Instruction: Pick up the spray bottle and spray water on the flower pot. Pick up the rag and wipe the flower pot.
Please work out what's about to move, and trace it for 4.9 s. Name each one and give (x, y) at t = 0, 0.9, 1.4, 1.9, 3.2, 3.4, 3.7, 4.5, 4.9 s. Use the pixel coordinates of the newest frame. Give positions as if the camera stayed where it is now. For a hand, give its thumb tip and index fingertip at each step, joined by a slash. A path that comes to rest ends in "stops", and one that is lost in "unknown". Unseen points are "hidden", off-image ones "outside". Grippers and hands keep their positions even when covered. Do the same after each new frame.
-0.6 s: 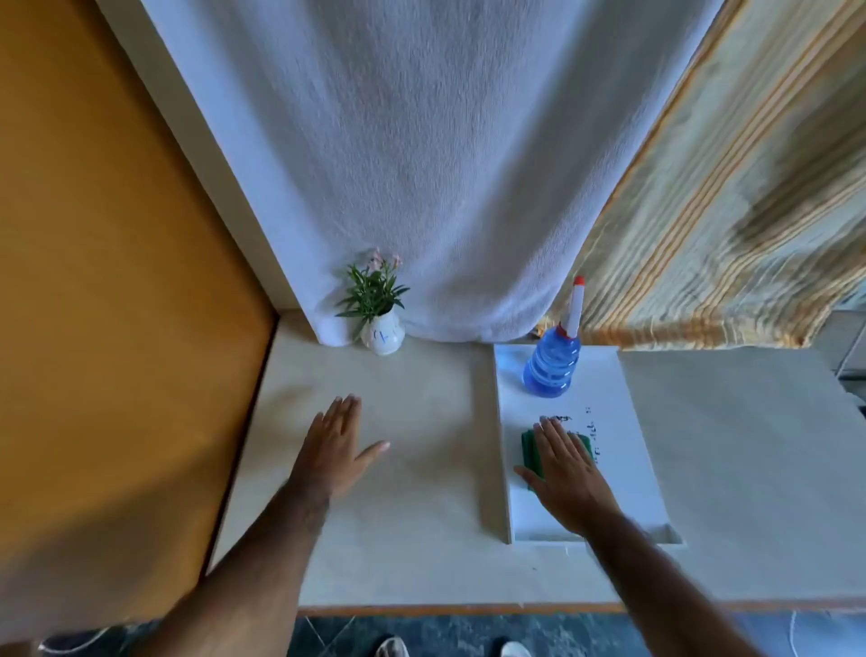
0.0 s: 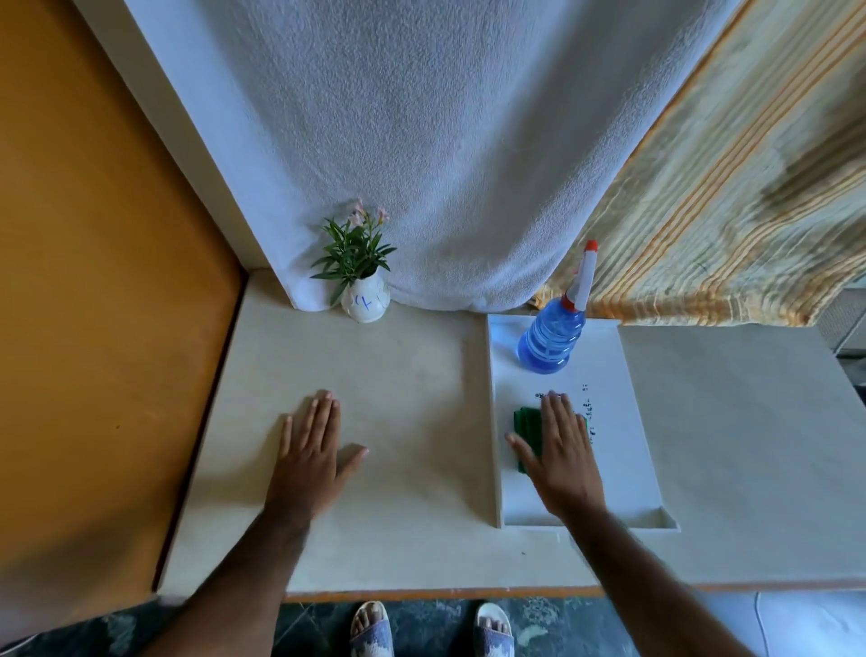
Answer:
blue spray bottle: (558, 325) (552, 325) (444, 379) (421, 377) (547, 307) (550, 320) (544, 328) (555, 322) (555, 322)
right hand: (511, 434)/(549, 397) (553, 289)/(556, 271) (391, 343)/(398, 336) (380, 340)/(390, 341) (547, 249)/(569, 242) (544, 265)/(571, 265) (540, 276)/(565, 279) (541, 490)/(545, 428) (572, 473)/(543, 429)

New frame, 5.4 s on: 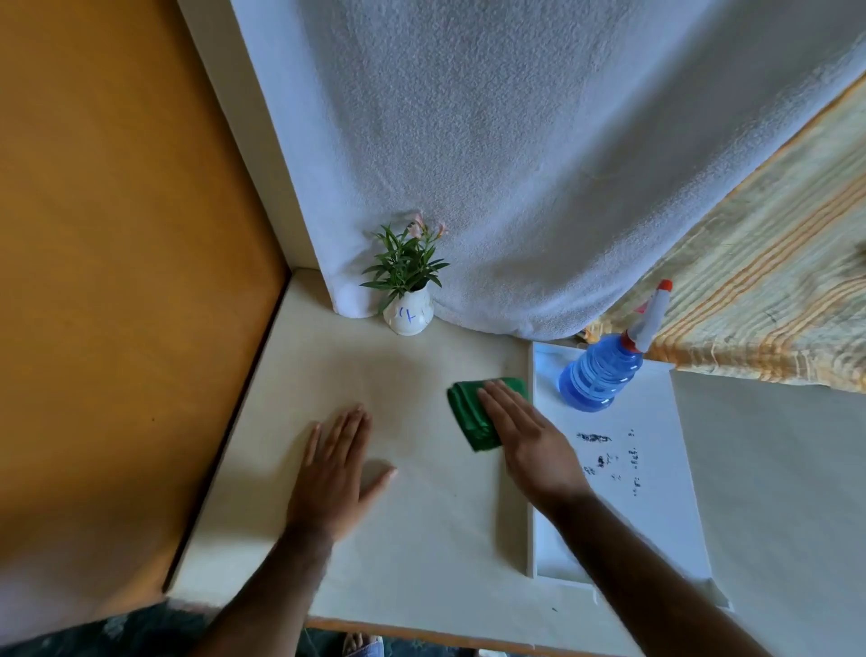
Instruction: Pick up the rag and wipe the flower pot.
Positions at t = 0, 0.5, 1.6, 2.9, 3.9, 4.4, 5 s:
folded green rag: (486, 412) (384, 312) (383, 305) (368, 304) (393, 322) (396, 311) (387, 304)
right hand: (512, 428)/(486, 390) (417, 343)/(397, 321) (414, 344)/(394, 330) (404, 338)/(379, 326) (437, 367)/(406, 341) (425, 346)/(402, 333) (425, 337)/(392, 318)

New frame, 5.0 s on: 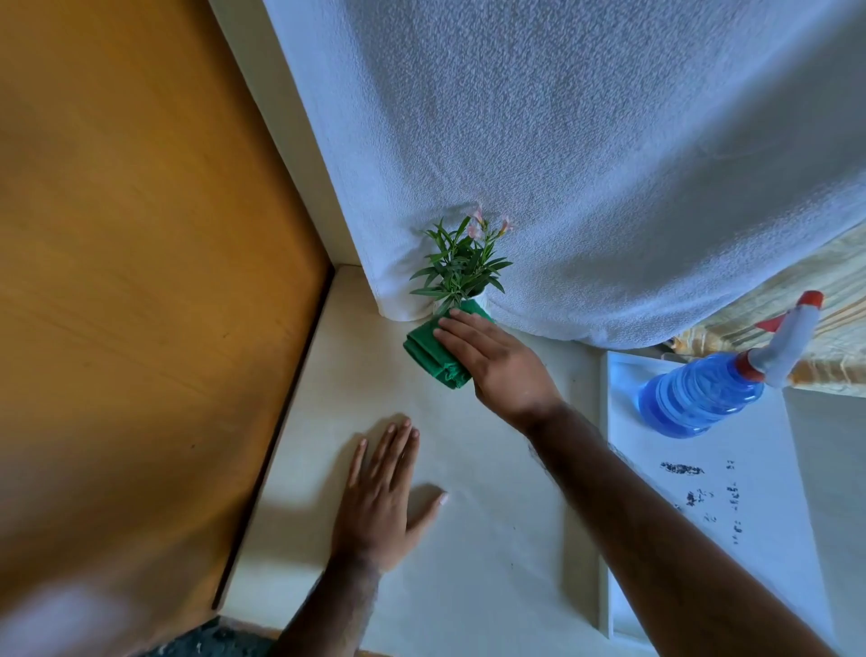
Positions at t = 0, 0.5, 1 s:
folded green rag: (447, 344) (471, 370) (602, 442)
right hand: (484, 352)/(445, 330) (502, 386)/(469, 356) (639, 470)/(610, 421)

